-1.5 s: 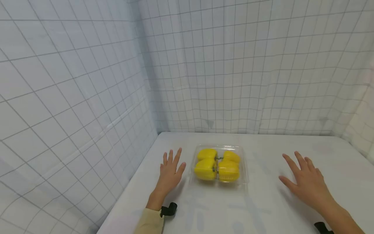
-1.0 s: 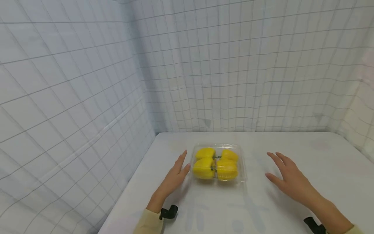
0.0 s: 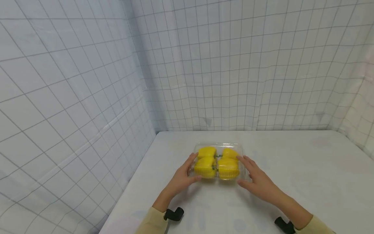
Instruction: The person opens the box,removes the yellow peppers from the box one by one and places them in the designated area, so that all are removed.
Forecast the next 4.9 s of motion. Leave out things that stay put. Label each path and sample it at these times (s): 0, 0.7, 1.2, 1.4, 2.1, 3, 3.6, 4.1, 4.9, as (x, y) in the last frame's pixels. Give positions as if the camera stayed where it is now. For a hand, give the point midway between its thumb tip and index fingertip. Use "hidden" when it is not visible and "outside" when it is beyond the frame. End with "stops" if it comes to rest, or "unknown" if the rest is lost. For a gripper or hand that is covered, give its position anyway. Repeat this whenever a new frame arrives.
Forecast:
clear plastic box with hinged lid: (217, 162) (217, 162) (217, 161) (218, 161) (217, 159) (218, 153) (218, 150) (219, 149) (219, 154)
left hand: (194, 165) (190, 166) (187, 162) (187, 161) (187, 152) (188, 143) (188, 142) (190, 143) (191, 146)
right hand: (231, 168) (233, 167) (235, 164) (236, 164) (236, 158) (236, 147) (236, 144) (234, 143) (234, 146)

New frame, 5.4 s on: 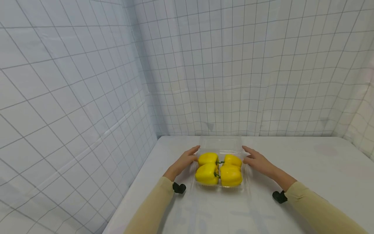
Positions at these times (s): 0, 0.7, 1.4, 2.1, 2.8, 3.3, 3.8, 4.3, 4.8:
yellow bell pepper: (231, 176) (231, 176) (231, 176) (231, 175) (231, 175) (231, 174) (232, 170) (235, 166) (236, 163)
right hand: (237, 153) (236, 152) (220, 168) (217, 174) (217, 175) (218, 172) (219, 168) (220, 163) (225, 160)

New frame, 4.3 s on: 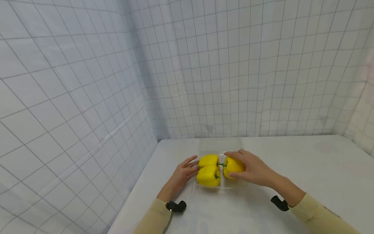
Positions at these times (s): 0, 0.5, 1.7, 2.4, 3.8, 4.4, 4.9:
yellow bell pepper: (234, 167) (236, 164) (250, 154) (258, 158) (262, 161) stops
right hand: (220, 165) (225, 161) (240, 151) (249, 155) (253, 159) (253, 159) (254, 152)

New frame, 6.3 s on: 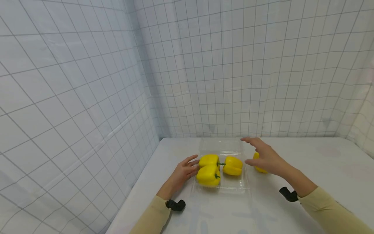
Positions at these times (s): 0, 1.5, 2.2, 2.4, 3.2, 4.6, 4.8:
yellow bell pepper: (233, 166) (232, 166) (232, 167) (232, 167) (233, 164) (240, 161) (242, 162)
right hand: (237, 150) (221, 167) (220, 167) (220, 167) (225, 163) (233, 162) (235, 163)

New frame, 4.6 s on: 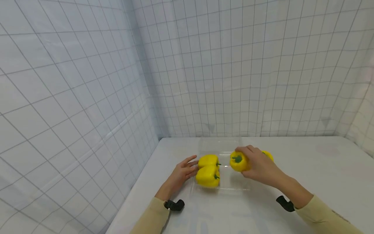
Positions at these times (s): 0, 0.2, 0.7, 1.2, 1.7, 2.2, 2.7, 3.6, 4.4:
yellow bell pepper: (240, 161) (242, 162) (248, 163) (255, 165) (260, 170) (264, 175) (265, 178) stops
right hand: (233, 162) (235, 162) (241, 163) (248, 166) (253, 171) (256, 175) (257, 177) (261, 177) (260, 175)

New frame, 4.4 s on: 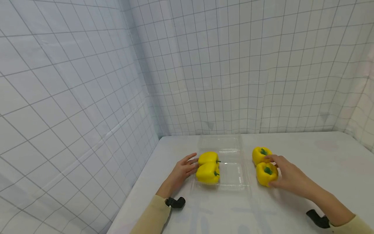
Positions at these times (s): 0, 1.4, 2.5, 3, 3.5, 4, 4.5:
right hand: (259, 171) (235, 161) (209, 167) (203, 170) stops

